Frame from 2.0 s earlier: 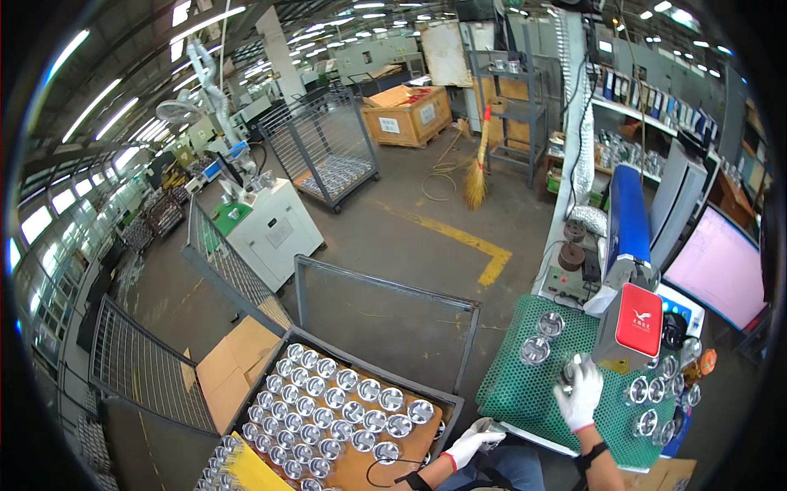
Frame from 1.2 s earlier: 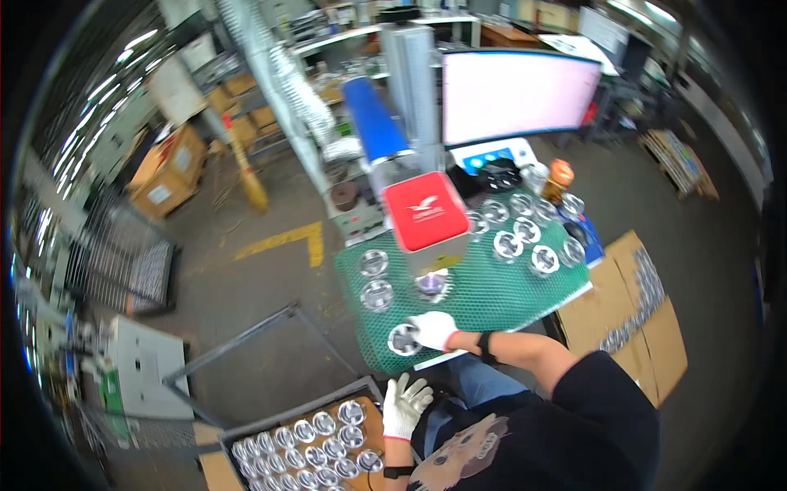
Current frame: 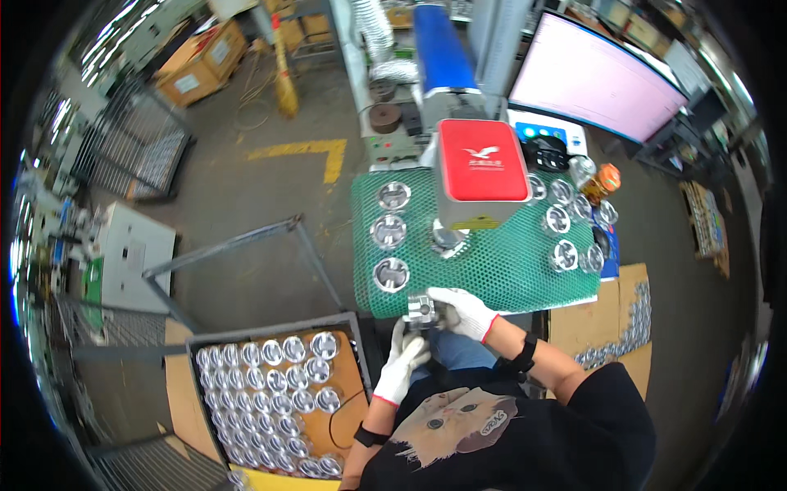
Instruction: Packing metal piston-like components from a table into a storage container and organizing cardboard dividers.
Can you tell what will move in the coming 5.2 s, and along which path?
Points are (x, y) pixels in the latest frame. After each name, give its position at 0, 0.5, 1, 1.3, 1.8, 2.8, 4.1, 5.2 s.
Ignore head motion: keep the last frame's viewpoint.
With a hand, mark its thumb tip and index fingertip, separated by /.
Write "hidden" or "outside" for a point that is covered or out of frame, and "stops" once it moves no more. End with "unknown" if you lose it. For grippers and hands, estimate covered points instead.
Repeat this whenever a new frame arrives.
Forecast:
silver piston: (449, 237) (449, 237) (414, 277) (389, 304) (368, 406) (431, 301) (432, 277) (432, 277)
silver piston: (422, 312) (458, 310) (500, 277) hidden hidden (458, 238) (458, 238) (386, 314)
silver piston: (563, 255) (563, 255) (563, 255) (563, 255) (563, 255) (563, 255) (404, 315) (438, 248)
left hand: (414, 342)/(399, 324) (472, 333)/(440, 305) (428, 228)/(412, 217) (392, 310)/(379, 288) (363, 392)/(364, 387) (387, 308)/(416, 318) (418, 346)/(391, 313) (389, 320)/(376, 297)
right hand: (431, 294)/(422, 296) (461, 318)/(445, 288) (499, 259)/(487, 258) (443, 254)/(447, 228) (429, 246)/(425, 227) (435, 298)/(434, 288) (416, 294)/(400, 296) (446, 247)/(445, 229)

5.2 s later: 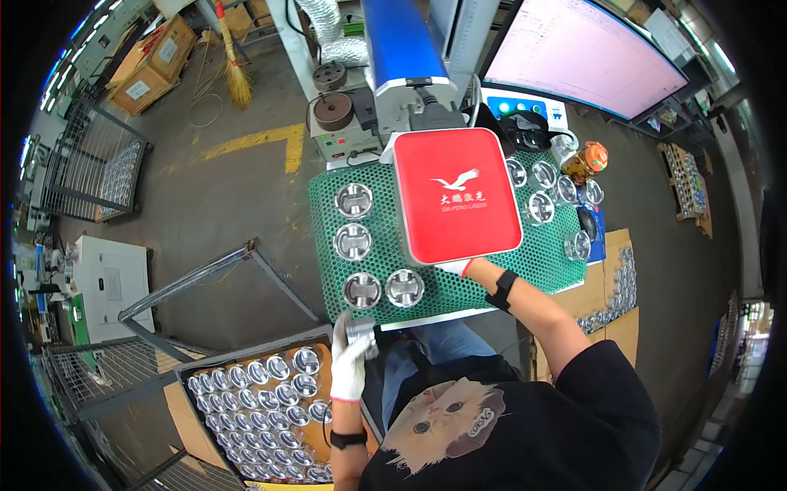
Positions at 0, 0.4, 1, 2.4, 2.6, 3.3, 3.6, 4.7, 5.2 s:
pair of silver pistons: (353, 221) (353, 221) (353, 221) (353, 221) (351, 221) (344, 242) (433, 358) (623, 420) (625, 407)
silver piston: (362, 290) (362, 290) (362, 290) (364, 299) (366, 320) (523, 377) (544, 434) (617, 434) (616, 396)
silver piston: (405, 287) (405, 287) (405, 287) (403, 286) (400, 298) (542, 394) (546, 452) (619, 436) (623, 388)
silver piston: (360, 338) (363, 401) (408, 360) (389, 326) (396, 339) (508, 406) (526, 450) (606, 442) (620, 399)
silver piston: (410, 252) (417, 231) stops
left hand: (365, 339)/(349, 313) (367, 394)/(354, 381) (414, 353)/(402, 336) (339, 304)/(328, 292) (360, 242)/(363, 226) (341, 235)/(346, 226) (421, 341)/(415, 344) (599, 420)/(603, 415) (602, 416)/(604, 412)
right hand: (417, 249)/(414, 226) (410, 240)/(403, 216) (436, 305)/(432, 280) (384, 311)/(369, 300) (391, 326)/(380, 317) (514, 395)/(516, 385) (530, 448)/(537, 437) (608, 441)/(611, 436) (616, 395)/(618, 390)

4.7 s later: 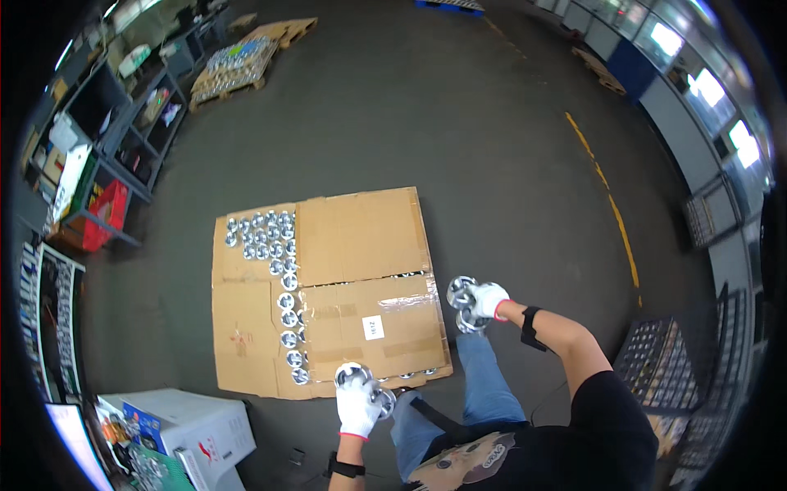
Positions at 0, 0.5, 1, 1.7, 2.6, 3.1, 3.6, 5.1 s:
pair of silver pistons: (365, 389) (407, 287) (410, 248) (400, 234) (439, 279) hidden hidden hidden
silver piston: (461, 295) (424, 242) (403, 217) (404, 217) (404, 217) hidden hidden hidden
silver piston: (469, 287) (415, 226) (398, 202) (400, 201) (400, 201) hidden hidden hidden
silver piston: (471, 318) (435, 227) (419, 208) (406, 233) (406, 233) hidden hidden hidden
left hand: (379, 397)/(375, 387) (423, 318)/(418, 310) (428, 279)/(427, 273) (427, 271)/(423, 259) (568, 399)/(565, 398) (503, 448)/(506, 450) outside outside
right hand: (472, 314)/(470, 294) (425, 237)/(421, 230) (409, 217)/(405, 206) (442, 249)/(434, 243) (495, 324)/(486, 323) (413, 469)/(413, 461) outside/(308, 487) outside

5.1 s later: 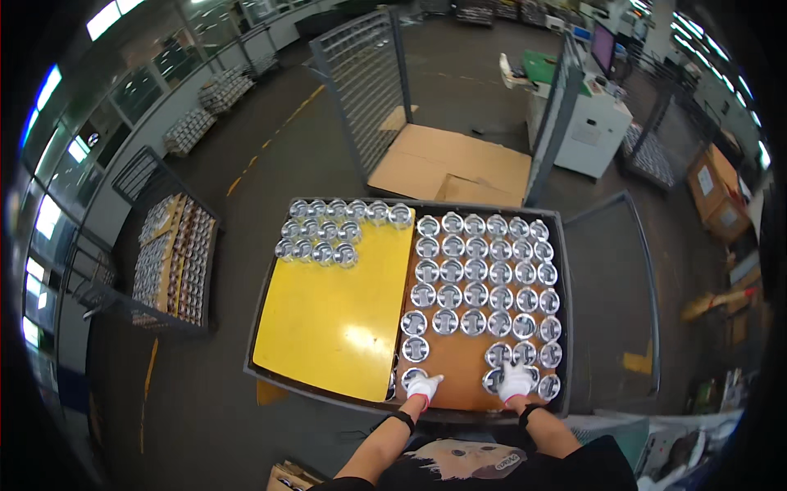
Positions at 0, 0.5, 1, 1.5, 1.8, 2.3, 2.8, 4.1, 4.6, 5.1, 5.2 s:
silver piston: outside outside outside outside outside outside outside hidden (586, 457) (491, 404) (508, 414)
silver piston: (414, 379) (401, 397) (311, 413) (328, 415) (354, 386) (503, 444) outside outside (590, 489) (598, 489) (598, 488)
silver piston: (498, 356) (494, 352) (493, 361) (494, 366) (486, 374) outside outside stops
silver piston: (496, 382) (488, 378) (486, 384) (487, 390) (477, 403) outside outside stops
pair of silver pistons: (525, 365) (519, 366) (522, 376) (522, 381) (516, 400) outside outside stops
left hand: (441, 378)/(426, 377) (391, 383)/(400, 387) (308, 375)/(318, 384) (313, 343)/(325, 351) (379, 354)/(384, 367) (505, 404)/(503, 421) (588, 463)/(577, 478) outside/(602, 489) (583, 463)/(593, 442) (492, 409)/(497, 390) (507, 423)/(512, 400)
right hand: (502, 384)/(504, 368) (493, 374)/(496, 361) (485, 370)/(490, 363) (488, 373)/(492, 368) (474, 386)/(480, 367) outside outside outside (565, 490)/(585, 490) (585, 480)/(599, 480) (588, 479)/(599, 481)

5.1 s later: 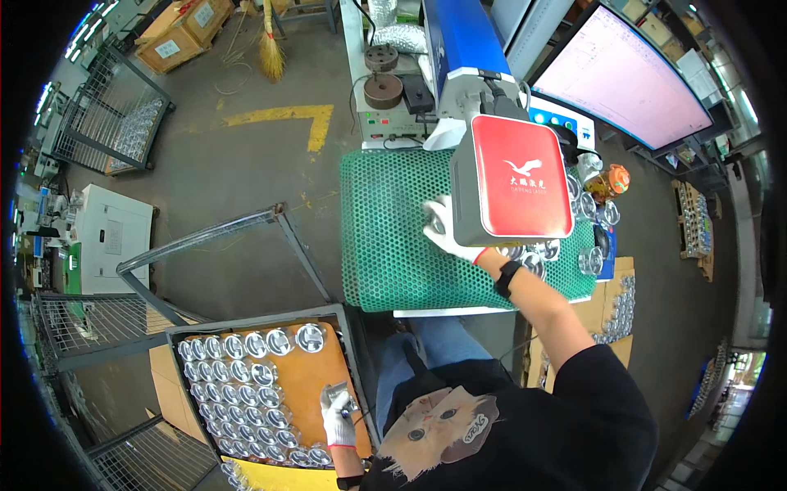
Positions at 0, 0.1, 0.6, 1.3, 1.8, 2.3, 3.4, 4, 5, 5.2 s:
silver piston: (341, 399) (345, 386) (374, 341) (384, 276) (383, 185) stops
silver piston: (440, 222) (440, 220) (450, 233) (450, 233) (450, 233) (450, 233) hidden (351, 378) (405, 364) (400, 306)
silver piston: (512, 250) (512, 250) (512, 250) (512, 250) (512, 250) (493, 260) (485, 283) (436, 222) (452, 234) (452, 234)
left hand: (346, 395)/(331, 382) (355, 383)/(335, 368) (404, 341)/(338, 309) (369, 354)/(363, 337) (363, 333)/(362, 324) (386, 335)/(381, 318) (429, 209)/(428, 203) (359, 374)/(345, 362) (401, 337)/(411, 334) (362, 314)/(394, 317)
right hand: (431, 232)/(432, 208) (428, 228)/(432, 207) (449, 304)/(450, 284) (386, 278)/(385, 270) (418, 321)/(421, 315) (473, 273)/(479, 268) (497, 260)/(470, 265) (440, 244)/(434, 207) (421, 348)/(414, 327) (410, 294)/(408, 282)

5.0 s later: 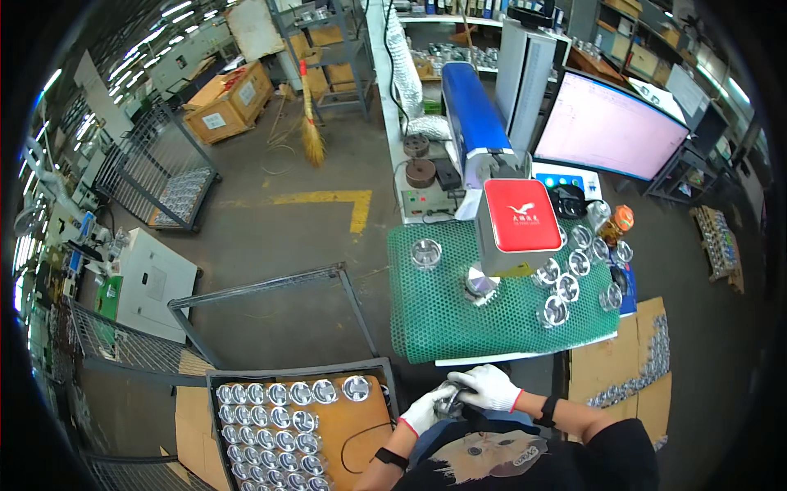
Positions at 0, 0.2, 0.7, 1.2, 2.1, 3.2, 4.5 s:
silver piston: (449, 401) (445, 349) (426, 285) stops
silver piston: (481, 282) (481, 282) (481, 282) (481, 282) hidden (400, 428) (429, 320)
silver piston: (553, 312) (553, 312) (553, 312) (554, 320) (508, 336) hidden (480, 285)
left hand: (444, 385)/(454, 384) (410, 363)/(438, 367) (403, 383)/(418, 386) (432, 361)/(440, 361) (496, 339)/(488, 311) (402, 422)/(395, 415) (392, 370)/(412, 374)
right hand: (463, 392)/(456, 374) (453, 344)/(451, 336) (438, 345)/(442, 335) (537, 333)/(542, 325) (518, 315)/(496, 323) (470, 282)/(467, 269) (436, 330)/(437, 321)

